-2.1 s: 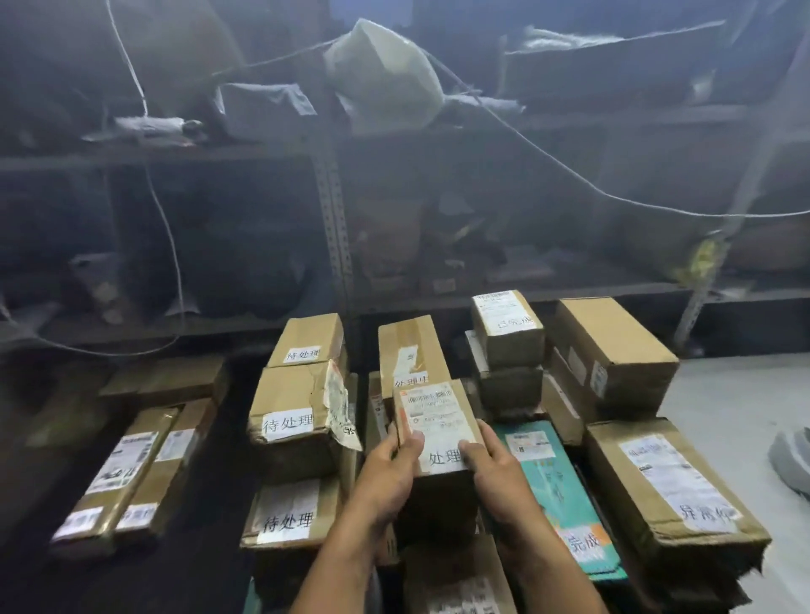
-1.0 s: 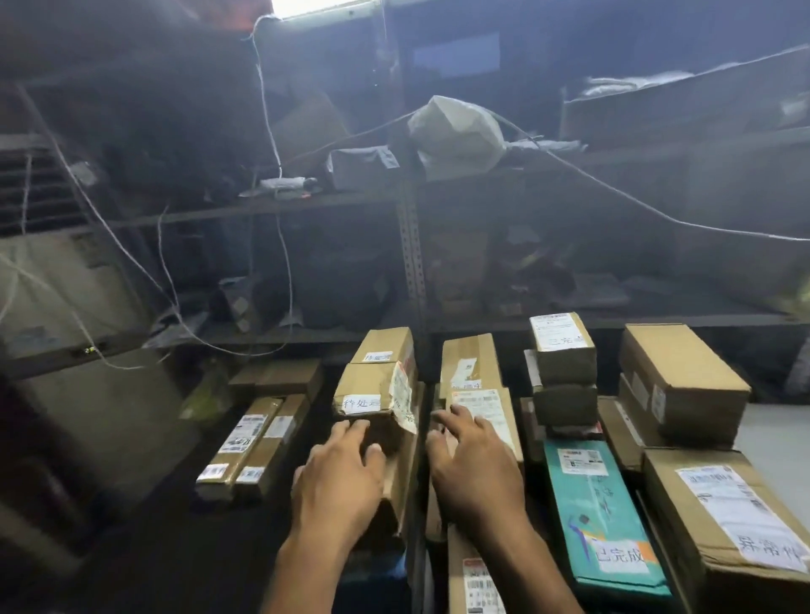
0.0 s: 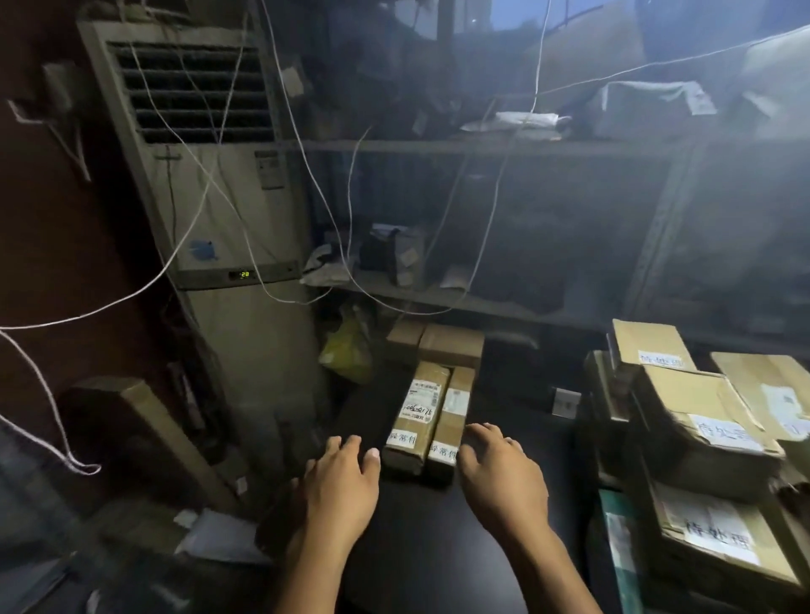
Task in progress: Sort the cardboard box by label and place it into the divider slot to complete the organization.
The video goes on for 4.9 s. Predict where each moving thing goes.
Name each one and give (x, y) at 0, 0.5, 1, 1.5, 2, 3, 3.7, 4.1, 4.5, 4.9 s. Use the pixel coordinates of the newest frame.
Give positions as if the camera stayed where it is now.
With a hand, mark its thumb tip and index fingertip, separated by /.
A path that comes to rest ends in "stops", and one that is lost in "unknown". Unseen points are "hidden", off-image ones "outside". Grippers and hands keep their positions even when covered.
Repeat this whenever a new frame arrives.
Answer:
wide cardboard box marked 1229-0253 待处理: (452, 344) (452, 344) (452, 344) (456, 352) (455, 383) (461, 325) (446, 316) (442, 322) (433, 391) (470, 470)
left hand: (370, 445)/(356, 432) (387, 368)/(377, 365) (423, 339)/(415, 337) (429, 349)/(423, 349) (421, 352)/(420, 358) (419, 279)/(423, 289) (395, 291)/(397, 290) (383, 293)/(418, 311) (352, 333)/(391, 344) (376, 403)/(417, 412)
right hand: (465, 442)/(467, 415) (470, 362)/(472, 356) (470, 345)/(477, 345) (476, 354)/(470, 360) (486, 374)/(474, 382) (497, 299)/(486, 305) (461, 309)/(479, 290) (476, 319)/(482, 325) (511, 383)/(474, 385) (549, 481)/(507, 463)

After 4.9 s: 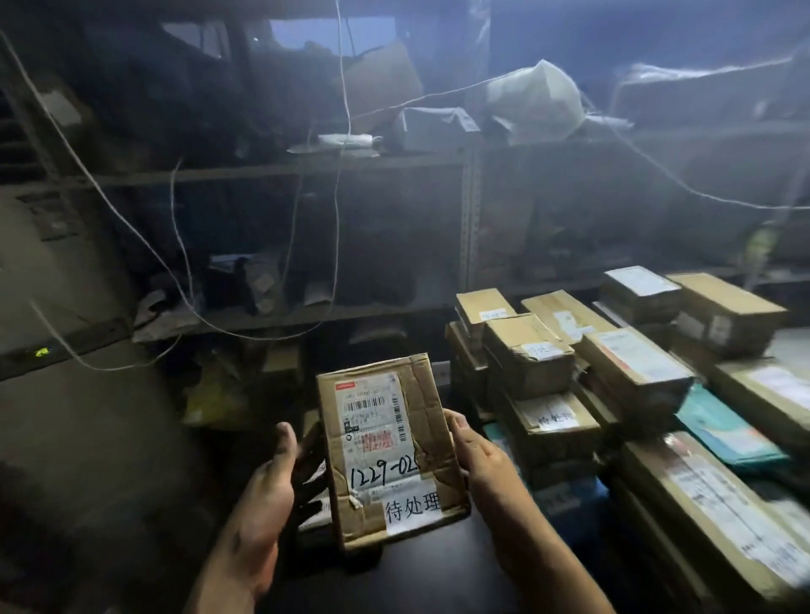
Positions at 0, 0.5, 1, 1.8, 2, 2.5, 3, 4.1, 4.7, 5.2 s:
wide cardboard box marked 1229-0253 待处理: (390, 449) (438, 361) (504, 215) (483, 286) (486, 282) stops
small cardboard box marked 待处理: (282, 362) (282, 362) (282, 362) (282, 362) (282, 362) (282, 362) (282, 362) (290, 387) (285, 349) (287, 295)
left hand: (296, 419)/(335, 414) (354, 327)/(387, 339) (444, 185)/(477, 196) (460, 266)/(473, 277) (449, 261)/(448, 272) (361, 284)/(347, 281) (281, 327)/(273, 328) (259, 378)/(270, 388) (260, 334)/(270, 355) (279, 280)/(287, 297)
right hand: (453, 425)/(421, 424) (514, 338)/(483, 354) (555, 179)/(528, 206) (523, 256)/(514, 272) (520, 241)/(516, 253) (394, 259)/(393, 255) (318, 315)/(325, 308) (309, 369)/(308, 389) (296, 330)/(288, 348) (302, 276)/(294, 290)

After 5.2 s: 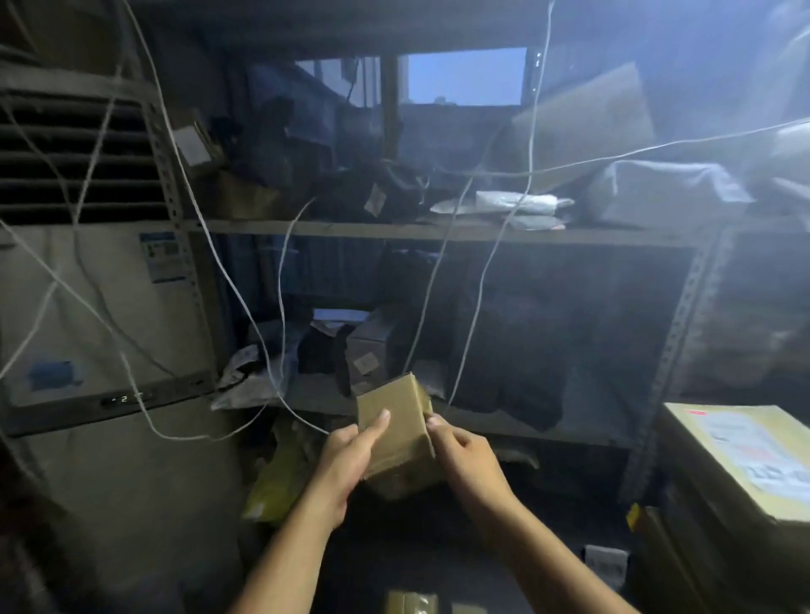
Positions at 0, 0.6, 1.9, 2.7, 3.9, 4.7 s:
small cardboard box marked 待处理: (399, 433) (432, 443) (597, 406) outside outside outside
long taped box marked 1006-0175 异常件: (411, 604) (411, 604) (411, 604) (411, 604) (411, 604) outside
left hand: (392, 410)/(397, 430) (399, 425)/(441, 419) (494, 335)/(558, 382) outside outside/(499, 603) outside
right hand: (429, 414)/(411, 428) (521, 418)/(507, 407) (712, 384)/(646, 404) outside outside outside

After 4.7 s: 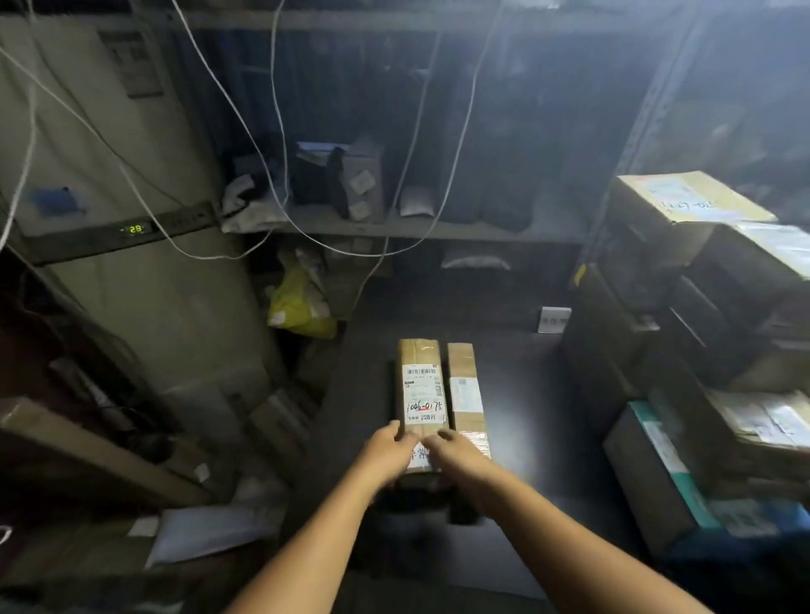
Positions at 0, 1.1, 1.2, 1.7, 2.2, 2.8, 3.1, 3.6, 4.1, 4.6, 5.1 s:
long taped box marked 1006-0175 异常件: (421, 403) (403, 485) (402, 476) (570, 371) outside outside outside outside outside outside outside
left hand: (422, 428)/(408, 428) (369, 453)/(382, 464) (373, 441)/(391, 453) (505, 335)/(536, 341) outside outside outside outside outside outside outside
right hand: (420, 441)/(422, 442) (416, 490)/(426, 486) (424, 489)/(416, 487) (595, 397)/(571, 371) outside outside outside outside outside outside outside

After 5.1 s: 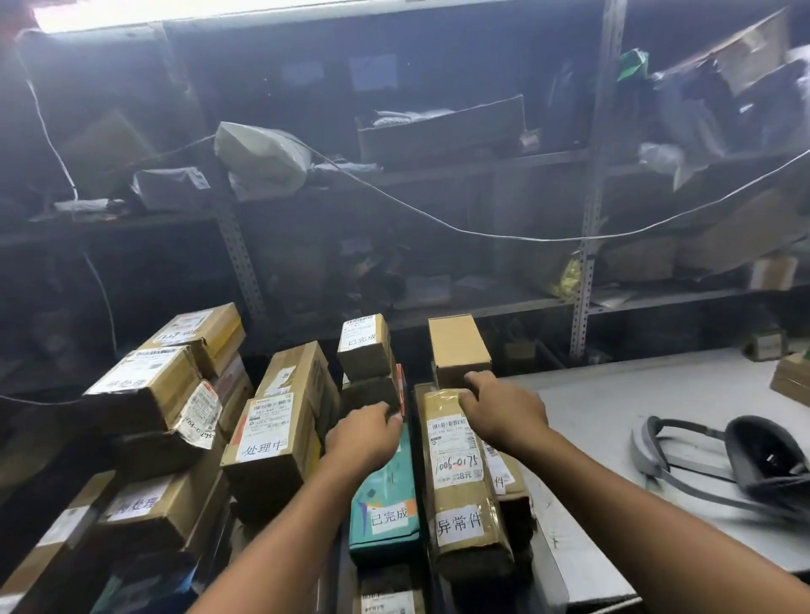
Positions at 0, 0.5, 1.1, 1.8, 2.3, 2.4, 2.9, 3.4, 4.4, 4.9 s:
narrow long box marked 异常件: (61, 538) (61, 538) (61, 538) (61, 538) (61, 538) (61, 538) (44, 550) (46, 566) outside outside
left hand: (400, 411)/(390, 404) (178, 404)/(185, 397) outside outside (21, 489)/(28, 515) (22, 507)/(27, 539) (31, 512)/(60, 545) (30, 530)/(57, 558) outside/(5, 440) outside
right hand: (464, 387)/(467, 370) (233, 380)/(255, 354) outside (12, 446)/(30, 448) (74, 495)/(96, 502) (65, 510)/(82, 525) (48, 513)/(31, 542) (56, 525)/(42, 555) (10, 405)/outside outside

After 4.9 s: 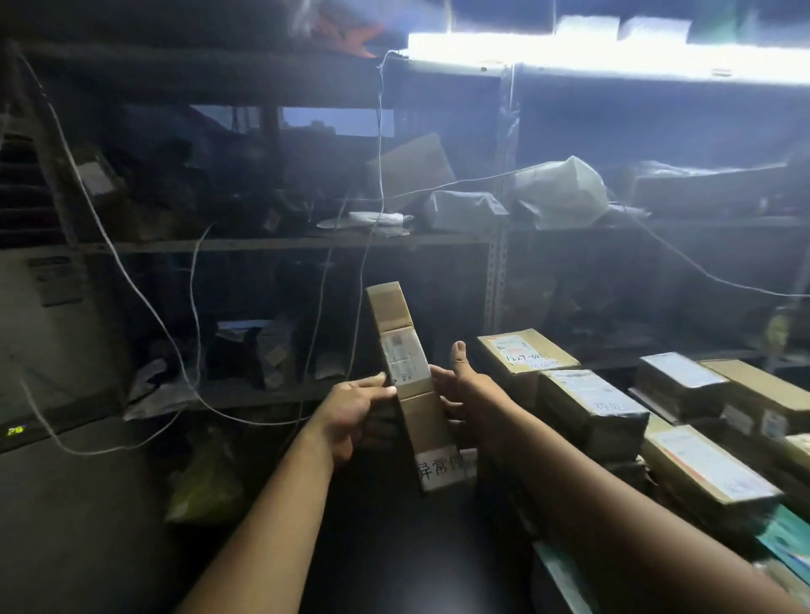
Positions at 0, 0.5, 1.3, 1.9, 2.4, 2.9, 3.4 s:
narrow long box marked 异常件: (414, 386) (586, 344) outside outside outside (795, 385) (797, 384)
left hand: (401, 393)/(416, 385) (570, 355)/(584, 337) outside outside outside/(808, 374) (801, 364)/(794, 366) (797, 366)/(779, 370)
right hand: (452, 341)/(419, 370) (616, 342)/(599, 330) outside outside outside outside outside

